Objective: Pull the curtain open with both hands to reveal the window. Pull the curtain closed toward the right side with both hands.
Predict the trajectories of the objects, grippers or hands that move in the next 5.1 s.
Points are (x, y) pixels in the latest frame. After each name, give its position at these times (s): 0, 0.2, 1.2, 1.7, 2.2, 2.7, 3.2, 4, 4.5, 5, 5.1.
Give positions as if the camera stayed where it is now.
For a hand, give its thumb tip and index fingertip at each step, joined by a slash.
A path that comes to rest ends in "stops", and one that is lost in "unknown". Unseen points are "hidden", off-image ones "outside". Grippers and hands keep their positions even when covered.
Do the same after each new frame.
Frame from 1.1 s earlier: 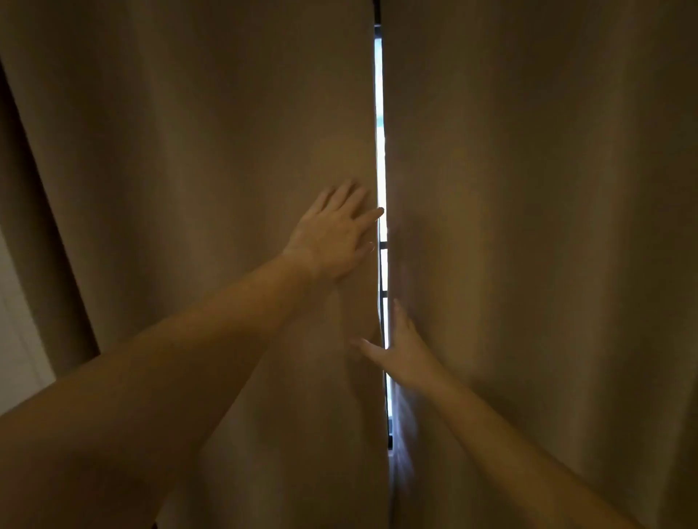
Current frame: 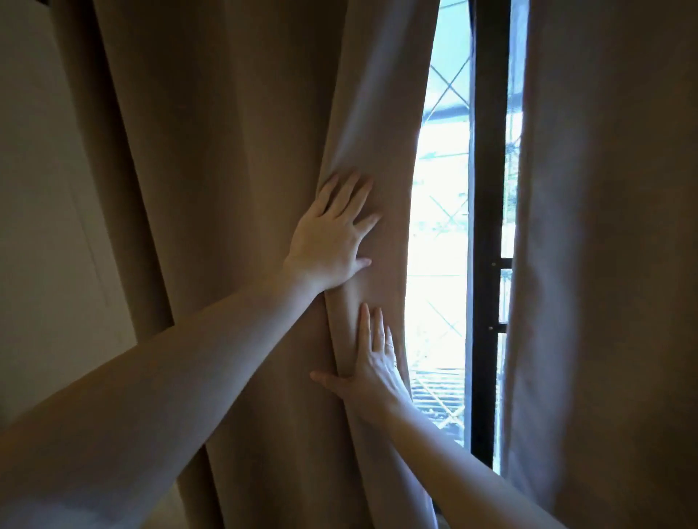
brown curtain panel: (262, 229) (242, 228) (192, 264) (160, 278) (149, 284) (189, 309) (208, 276) (208, 276) hidden hidden hidden
brown curtain panel: (605, 262) (605, 262) (605, 262) (605, 262) (605, 262) (605, 262) (605, 262) (605, 262) outside outside outside
left hand: (374, 256)/(381, 206) (332, 255)/(340, 205) (188, 251)/(193, 207) (141, 260)/(145, 216) (119, 267)/(123, 225) (188, 258)/(189, 227) (286, 253)/(284, 215) (528, 218)/(522, 160) (658, 183)/(647, 111) outside outside
right hand: (312, 371)/(369, 303) (268, 361)/(323, 297) (120, 355)/(178, 293) (73, 372)/(128, 306) (59, 377)/(112, 311) (165, 381)/(194, 320) (268, 386)/(287, 321) (453, 389)/(458, 319) (527, 365)/(539, 306) (605, 360)/(616, 304) (630, 363)/(640, 305)

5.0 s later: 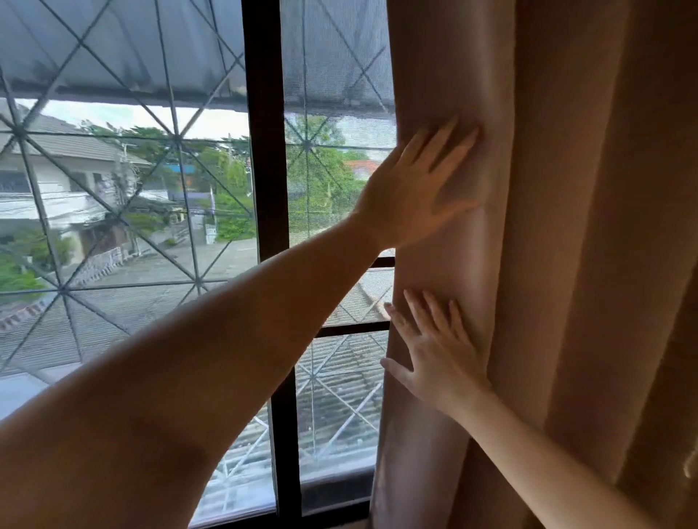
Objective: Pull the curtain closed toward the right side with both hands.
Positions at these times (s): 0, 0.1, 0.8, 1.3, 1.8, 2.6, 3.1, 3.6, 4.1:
brown curtain panel: (540, 262) (560, 256) (640, 252) (689, 251) outside outside outside outside outside
left hand: (474, 195)/(466, 131) (491, 196)/(482, 132) (585, 205)/(575, 146) (647, 205)/(627, 154) (689, 208)/(661, 153) outside outside outside outside
right hand: (381, 358)/(390, 302) (399, 357)/(406, 301) (493, 346)/(493, 296) (540, 331)/(542, 288) (576, 324)/(573, 285) (624, 315)/(617, 276) (652, 311)/(641, 275) (650, 319)/(639, 282) (626, 342)/(607, 302)

